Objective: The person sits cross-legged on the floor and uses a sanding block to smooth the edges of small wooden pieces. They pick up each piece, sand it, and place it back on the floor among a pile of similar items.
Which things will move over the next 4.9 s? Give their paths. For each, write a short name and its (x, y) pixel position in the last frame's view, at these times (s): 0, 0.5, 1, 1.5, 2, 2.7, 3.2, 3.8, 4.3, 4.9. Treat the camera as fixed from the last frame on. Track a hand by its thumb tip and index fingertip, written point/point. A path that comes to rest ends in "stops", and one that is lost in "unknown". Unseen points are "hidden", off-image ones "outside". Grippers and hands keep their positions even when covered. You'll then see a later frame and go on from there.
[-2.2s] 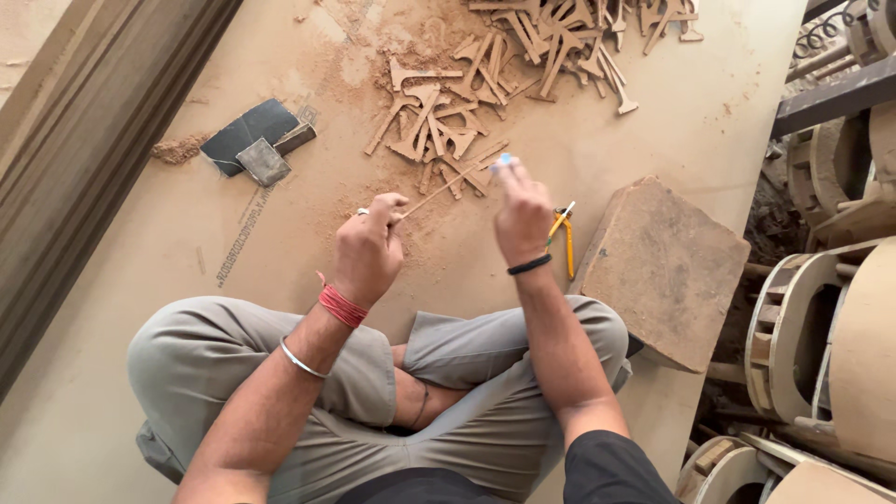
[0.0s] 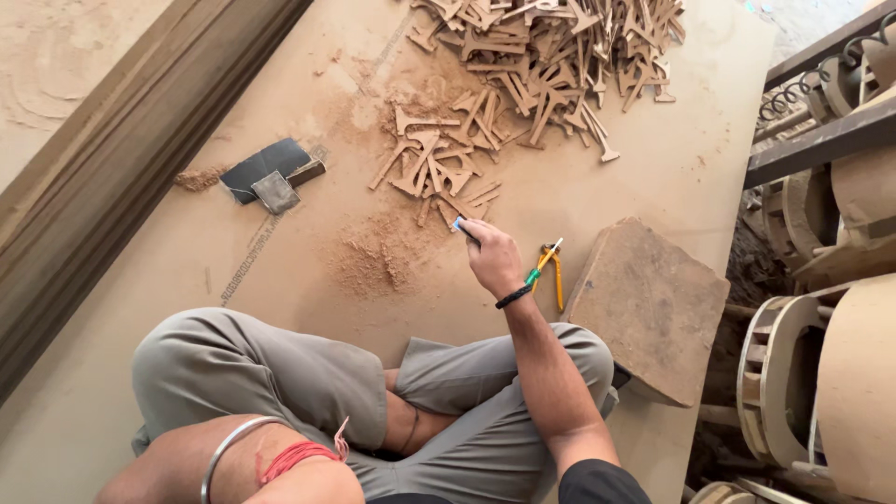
small blue and black sanding block: (463, 228) (460, 225) (455, 189) (398, 170) (386, 167) (398, 232) (398, 227) (438, 195) (411, 209) (400, 224)
T-shaped wooden piece: (417, 167) (417, 167) (417, 167) (417, 167) (414, 151) (397, 209) (412, 234) stops
right hand: (469, 235)/(460, 220) (465, 234)/(457, 217) (451, 205)/(450, 173) (384, 170)/(396, 153) (387, 153)/(386, 151) (376, 238)/(380, 218) (419, 248)/(397, 216) (439, 231)/(429, 199) (432, 233)/(412, 205) (424, 244)/(406, 220)

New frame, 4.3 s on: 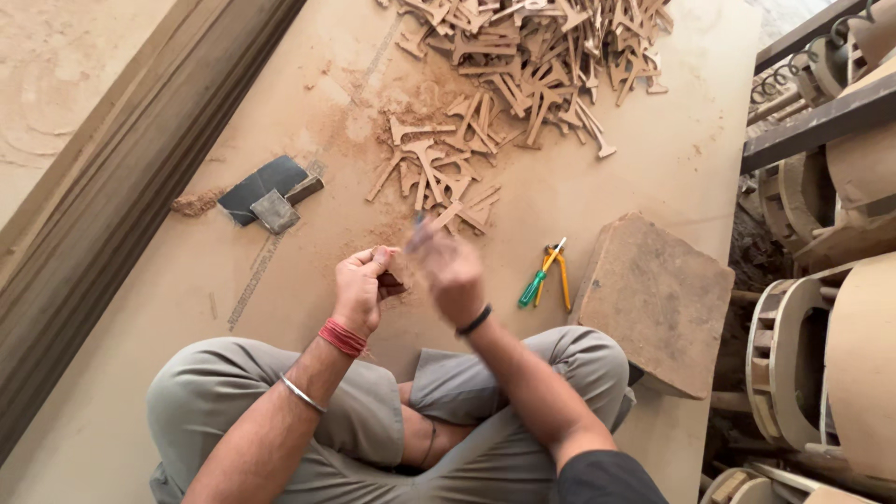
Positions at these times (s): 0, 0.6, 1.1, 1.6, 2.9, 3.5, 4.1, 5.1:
small blue and black sanding block: (420, 225) (410, 241) (419, 237) (421, 240) (469, 192) (433, 227) (439, 219) (418, 246)
left hand: (383, 246)/(397, 251) (385, 247)/(396, 252) (390, 252)/(402, 254) (414, 263)/(413, 258) (393, 253)/(400, 262) (396, 255)/(403, 254) (407, 267)/(405, 269) (399, 257)/(407, 265)
right hand: (443, 248)/(421, 222) (436, 259)/(416, 236) (436, 259)/(420, 237) (436, 260)/(421, 241) (461, 239)/(447, 208) (448, 245)/(433, 227) (448, 253)/(432, 224) (444, 254)/(428, 234)

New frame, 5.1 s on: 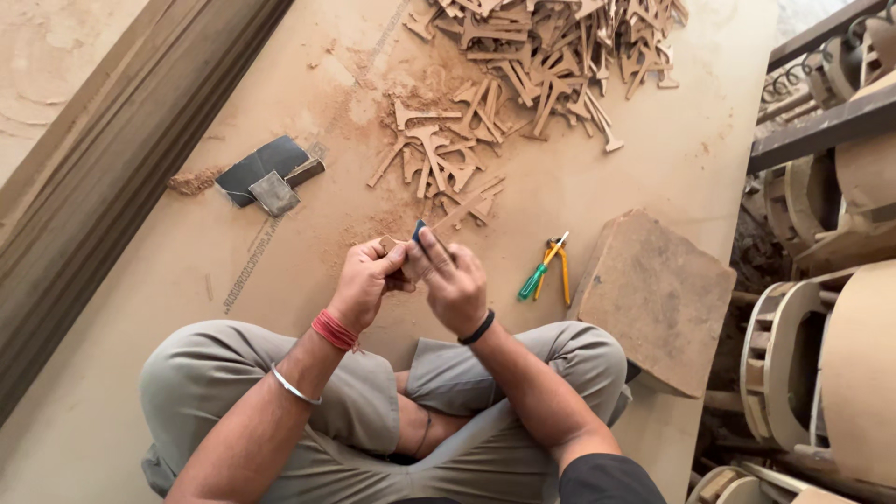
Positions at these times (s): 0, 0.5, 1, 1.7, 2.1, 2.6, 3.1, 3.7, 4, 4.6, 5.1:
small blue and black sanding block: (420, 234) (467, 194) (495, 189) (395, 250) (389, 263) (421, 222) (407, 243) (417, 220) (415, 224) (391, 250) (394, 253)
T-shaped wooden piece: (424, 232) (428, 238) (431, 241) (362, 230) (369, 239) (369, 236) (366, 226) (358, 227) (353, 226) (353, 226) (356, 234)
left hand: (400, 244)/(408, 253) (402, 253)/(410, 262) (419, 280)/(414, 246) (386, 234)/(397, 237) (385, 238)/(394, 242) (384, 239)/(395, 242) (391, 238)/(400, 244) (385, 237)/(394, 244) (383, 239)/(393, 243) (381, 238)/(391, 244) (382, 240)/(387, 236)
right hand: (446, 243)/(431, 221) (464, 241)/(448, 208) (497, 220)/(492, 187) (415, 275)/(392, 256) (415, 271)/(394, 257) (426, 268)/(407, 249) (430, 267)/(408, 247) (420, 261)/(409, 239) (424, 264)/(409, 243) (421, 273)/(396, 255) (417, 282)/(398, 258)

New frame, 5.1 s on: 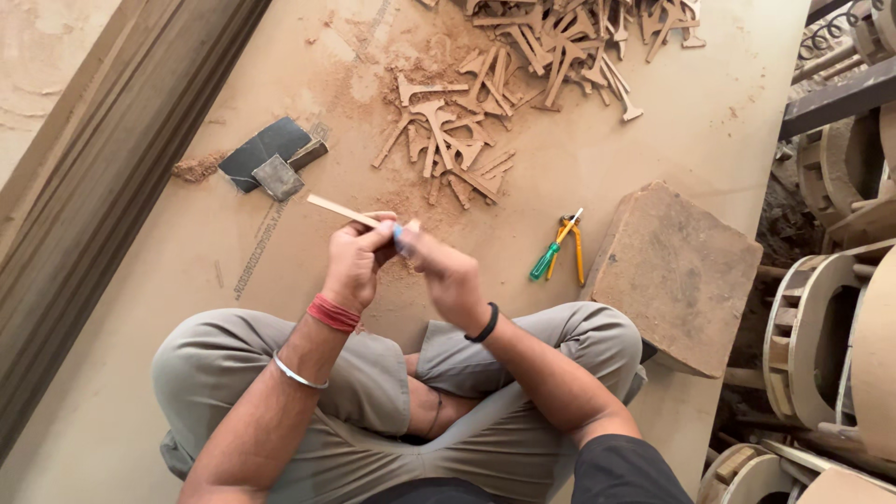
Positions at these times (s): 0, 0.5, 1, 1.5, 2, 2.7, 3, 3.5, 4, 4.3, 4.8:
small blue and black sanding block: (399, 237) (396, 230) (418, 212) (394, 248) (422, 222) (416, 228) (427, 208) (381, 253) (409, 218) (404, 221) (399, 233)
T-shaped wooden piece: (360, 217) (359, 210) (368, 219) (377, 222) (390, 235) (388, 234) (390, 235) (363, 223) (351, 210) (350, 210) (359, 215)
left hand: (387, 222)/(392, 218) (381, 222)/(390, 221) (377, 218)/(386, 215) (382, 223)/(393, 221) (393, 229)/(404, 231) (394, 225)/(404, 232) (395, 228)/(404, 234) (376, 220)/(389, 219) (367, 213)/(381, 208) (369, 218)/(383, 209) (374, 216)/(388, 207)
right hand: (423, 265)/(403, 241) (424, 251)/(402, 231) (427, 247)/(409, 227) (418, 261)/(397, 251) (415, 255)/(410, 242) (410, 257)/(407, 247) (431, 233)/(424, 217) (406, 275)/(383, 258) (421, 252)/(402, 232) (425, 253)/(398, 232) (417, 255)/(396, 238)

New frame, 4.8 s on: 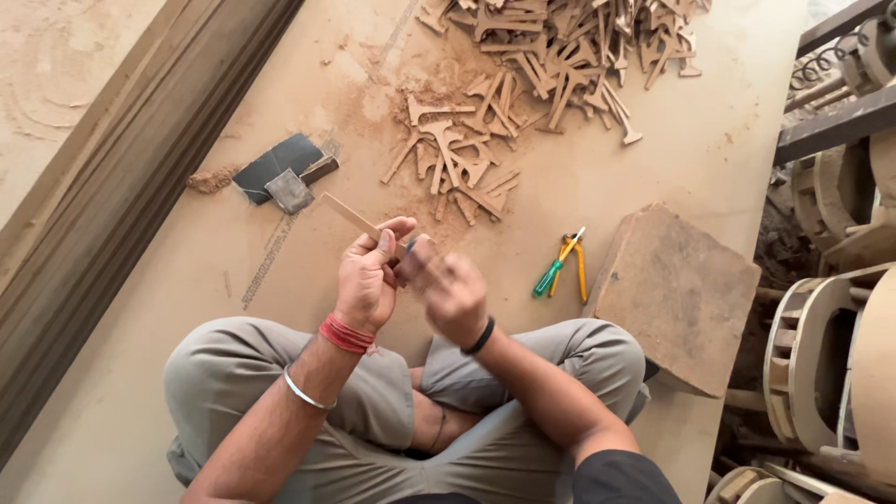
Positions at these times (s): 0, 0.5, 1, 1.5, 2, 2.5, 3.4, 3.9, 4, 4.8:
small blue and black sanding block: (412, 248) (424, 226) (396, 267) (441, 220) (426, 226) (505, 184) (428, 246) (429, 242) (431, 240) (473, 204)
T-shaped wooden piece: (371, 230) (372, 229) (371, 231) (415, 238) (440, 223) (449, 231) (448, 238) (452, 239) (454, 238) (432, 235)
left hand: (385, 231)/(400, 223) (394, 230)/(405, 214) (381, 230)/(396, 224) (415, 259)/(407, 223) (417, 248)/(396, 208) (416, 257)/(407, 232) (411, 259)/(418, 254) (415, 261)/(423, 255) (413, 265)/(425, 249) (410, 252)/(412, 240)
right hand: (428, 270)/(409, 253) (430, 271)/(413, 247) (419, 273)/(402, 260) (453, 250)/(444, 222) (440, 259)/(422, 233) (516, 209)/(500, 182) (438, 268)/(424, 258) (439, 258)/(429, 245) (441, 255)/(431, 242) (484, 244)/(468, 211)

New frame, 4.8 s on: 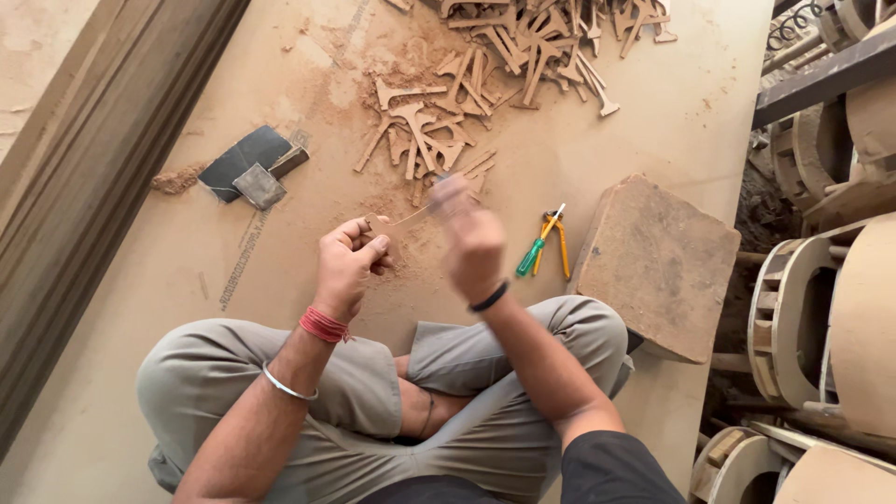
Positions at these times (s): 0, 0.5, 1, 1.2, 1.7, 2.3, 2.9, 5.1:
small blue and black sanding block: (442, 185) (400, 208) (503, 174) (484, 185) (494, 180) (490, 175) (503, 170) (464, 242)
T-shaped wooden piece: (405, 220) (419, 214) (425, 264) (341, 188) hidden hidden hidden hidden
T-shaped wooden piece: hidden hidden hidden hidden hidden hidden (429, 111) (429, 227)
left hand: (383, 239)/(385, 227) (388, 240)/(393, 232) (403, 272)/(406, 271) (346, 185)/(340, 175) (380, 153)/(378, 150) (429, 106)/(419, 80) (432, 112)/(427, 105) unknown
right hand: (457, 226)/(437, 193) (421, 240)/(402, 210) (515, 199)/(504, 164) (499, 199)/(483, 173) (506, 193)/(492, 166) (500, 188)/(488, 160) (511, 180)/(503, 154) (457, 250)/(458, 222)

